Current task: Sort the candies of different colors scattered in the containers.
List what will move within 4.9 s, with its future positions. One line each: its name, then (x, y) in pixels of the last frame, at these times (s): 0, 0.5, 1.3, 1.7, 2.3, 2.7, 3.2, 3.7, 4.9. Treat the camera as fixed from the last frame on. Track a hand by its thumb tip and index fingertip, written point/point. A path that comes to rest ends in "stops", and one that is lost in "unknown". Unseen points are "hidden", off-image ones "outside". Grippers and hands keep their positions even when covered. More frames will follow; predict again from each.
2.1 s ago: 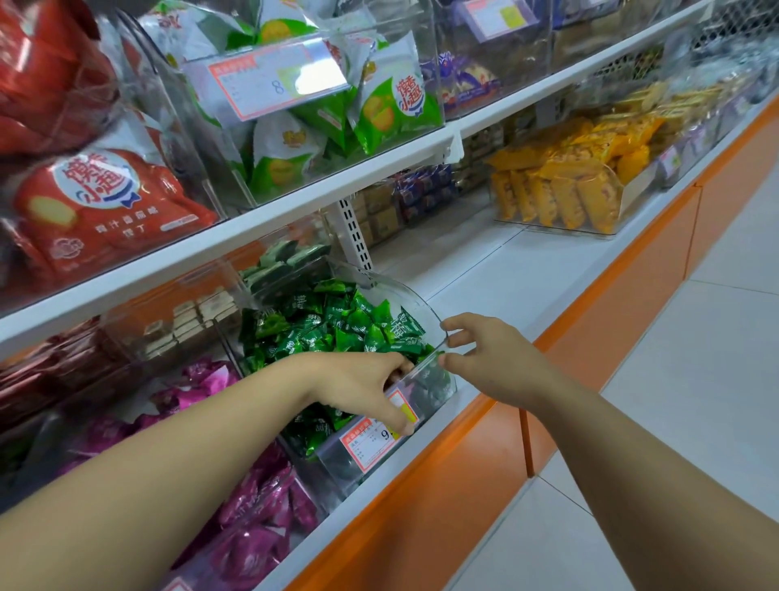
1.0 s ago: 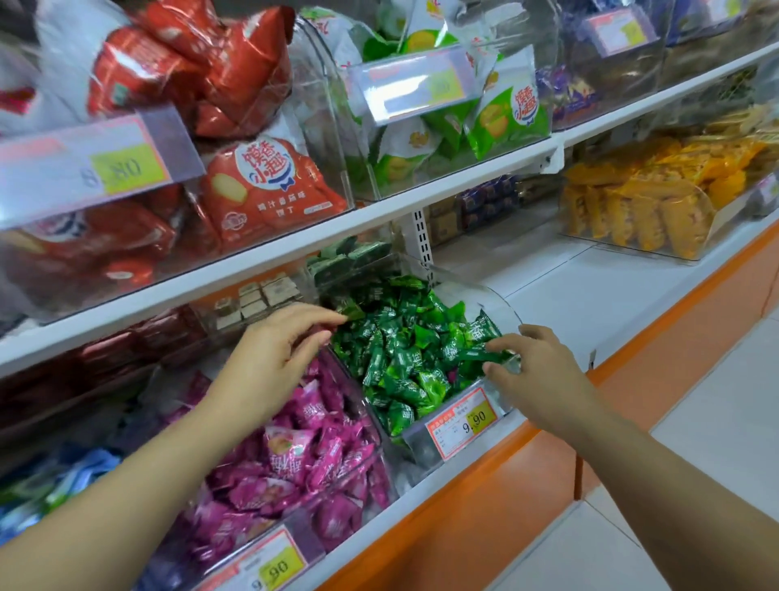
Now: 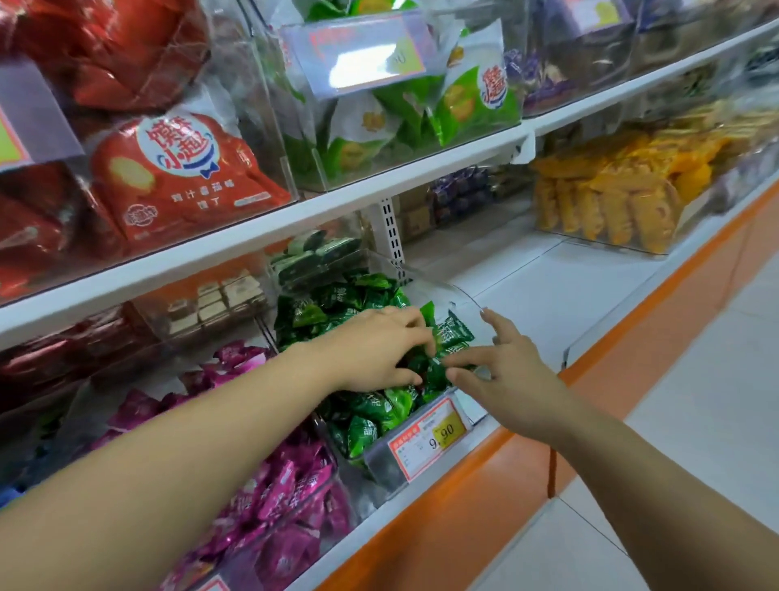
pink wrapped candy: hidden (413, 378) (418, 383) (422, 383) (239, 356) hidden hidden hidden hidden
left hand: (427, 378)/(437, 348) (375, 361)/(383, 356) (405, 406)/(431, 351) (422, 399)/(417, 380) (261, 364)/(246, 310) (224, 372)/(226, 326) (456, 334)/(465, 305) (436, 393)/(441, 364) (433, 392)/(436, 368)
right hand: (446, 364)/(432, 355) (445, 369)/(449, 346) (443, 368)/(446, 348) (443, 367)/(447, 347) (439, 359)/(440, 335) (438, 360)/(433, 341) (466, 345)/(459, 314) (479, 334)/(465, 311) (475, 335)/(464, 313)

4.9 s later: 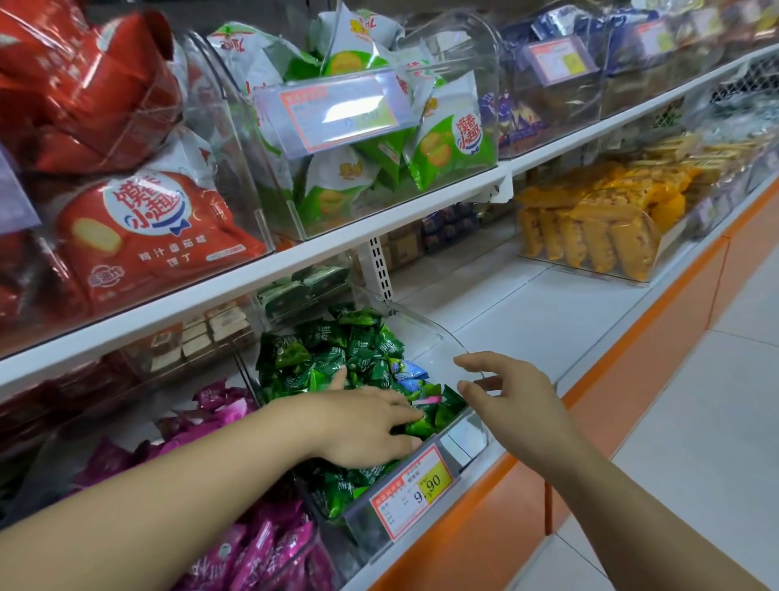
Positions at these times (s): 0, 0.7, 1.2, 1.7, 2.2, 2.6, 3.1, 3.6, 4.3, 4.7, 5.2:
blue and green wrapped candy: (410, 373) hidden hidden (459, 337) (497, 334) (495, 331) (324, 388) outside hidden hidden hidden
blue and green wrapped candy: hidden hidden hidden (419, 384) (419, 384) (424, 376) (278, 430) hidden hidden hidden hidden
left hand: (419, 436)/(423, 408) (436, 378)/(432, 369) (427, 364)/(425, 364) (453, 324)/(457, 328) (410, 368)/(419, 353) (413, 356)/(409, 357) (294, 379)/(301, 371) outside outside (24, 500)/(63, 468) (387, 386)/(402, 369)
right hand: (461, 376)/(449, 352) (458, 373)/(449, 349) (460, 373)/(449, 349) (440, 350)/(444, 324) (485, 328)/(480, 342) (482, 326)/(478, 342) (327, 371)/(325, 385) outside outside (124, 499)/(101, 484) (461, 378)/(455, 354)

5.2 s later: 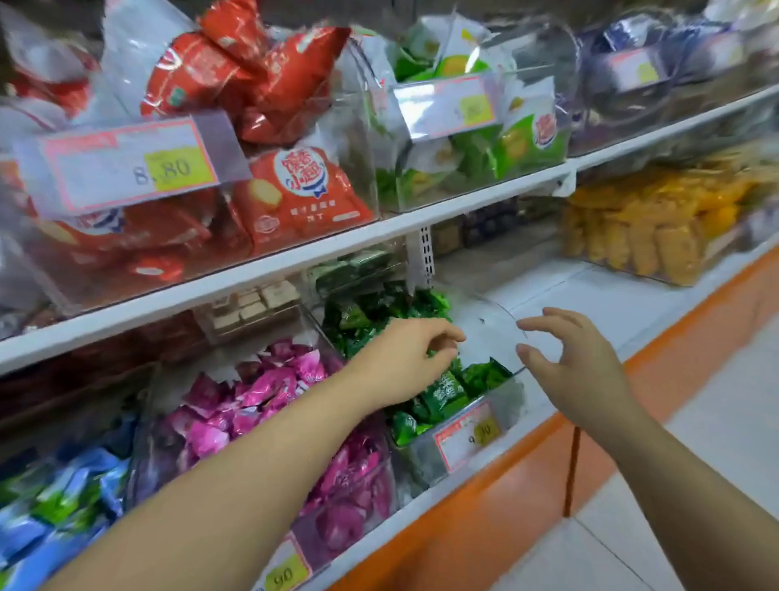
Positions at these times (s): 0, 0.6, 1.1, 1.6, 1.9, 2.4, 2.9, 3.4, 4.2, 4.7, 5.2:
pink wrapped candy: hidden hidden (481, 370) (482, 371) (479, 342) (277, 345) hidden hidden hidden hidden hidden
left hand: (453, 346)/(465, 334) (471, 380)/(489, 378) (482, 346)/(467, 374) (482, 365)/(474, 370) (480, 333)/(472, 338) (282, 352)/(293, 328) (251, 392)/(252, 354) (465, 355)/(464, 320) (460, 371)/(472, 356) (439, 354)/(450, 346) (441, 331)/(429, 353)
right hand: (518, 346)/(513, 326) (511, 349)/(507, 324) (510, 344)/(505, 324) (511, 342)/(507, 324) (513, 338)/(506, 322) (456, 350)/(438, 349) (425, 360)/(414, 358) (497, 334)/(501, 337) (503, 334)/(503, 316) (511, 329)/(504, 317) (510, 329)/(504, 317)

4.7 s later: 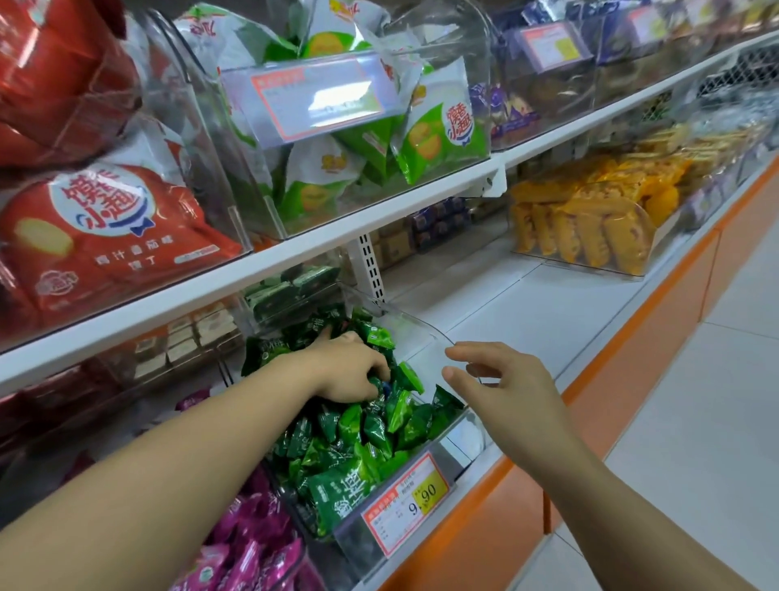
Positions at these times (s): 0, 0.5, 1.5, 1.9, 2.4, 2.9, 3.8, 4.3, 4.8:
blue and green wrapped candy: (380, 386) (380, 386) (356, 351) (91, 471) hidden hidden hidden hidden hidden
left hand: (379, 389)/(393, 375) (379, 362)/(369, 387) (347, 323)/(347, 334) (97, 420)/(84, 461) outside outside (254, 407)/(259, 372) (251, 410)/(266, 387) (253, 410)/(266, 388)
right hand: (447, 361)/(440, 345) (445, 362)/(437, 347) (418, 363)/(413, 348) (345, 422)/(343, 400) outside outside (283, 449)/(270, 399) (361, 411)/(349, 385) (327, 378)/(322, 352)

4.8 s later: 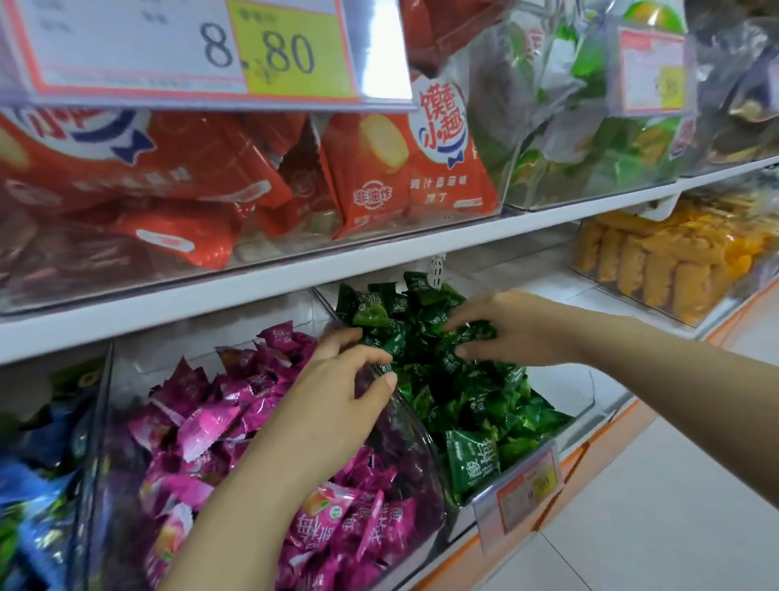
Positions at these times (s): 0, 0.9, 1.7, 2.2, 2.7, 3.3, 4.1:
pink wrapped candy: hidden hidden (450, 318) (450, 318) (354, 355) hidden hidden
left hand: (397, 366)/(403, 346) (398, 366)/(406, 350) (398, 362)/(403, 348) (398, 363)/(404, 349) (360, 331)/(376, 311) (378, 367)/(401, 331) (386, 380)/(401, 341)
right hand: (449, 350)/(434, 322) (438, 370)/(422, 356) (427, 372)/(418, 345) (470, 369)/(443, 343) (433, 342)/(414, 342) (421, 334)/(415, 314) (443, 326)/(449, 335)

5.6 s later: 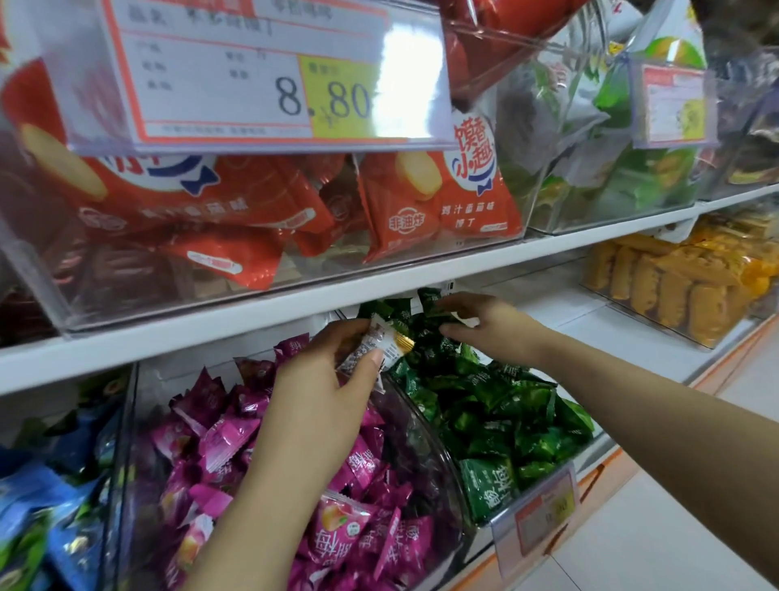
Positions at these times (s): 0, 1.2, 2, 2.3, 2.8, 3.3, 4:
white wrapped candy: (376, 350) (370, 345) (332, 418) outside hidden hidden hidden
blue and green wrapped candy: hidden hidden (480, 446) outside hidden hidden hidden
left hand: (382, 347)/(382, 318) (373, 345)/(369, 313) (331, 413)/(335, 364) outside unknown
right hand: (438, 323)/(431, 300) (440, 353)/(430, 347) (466, 439)/(471, 409) outside outside outside (251, 551)/(217, 524)

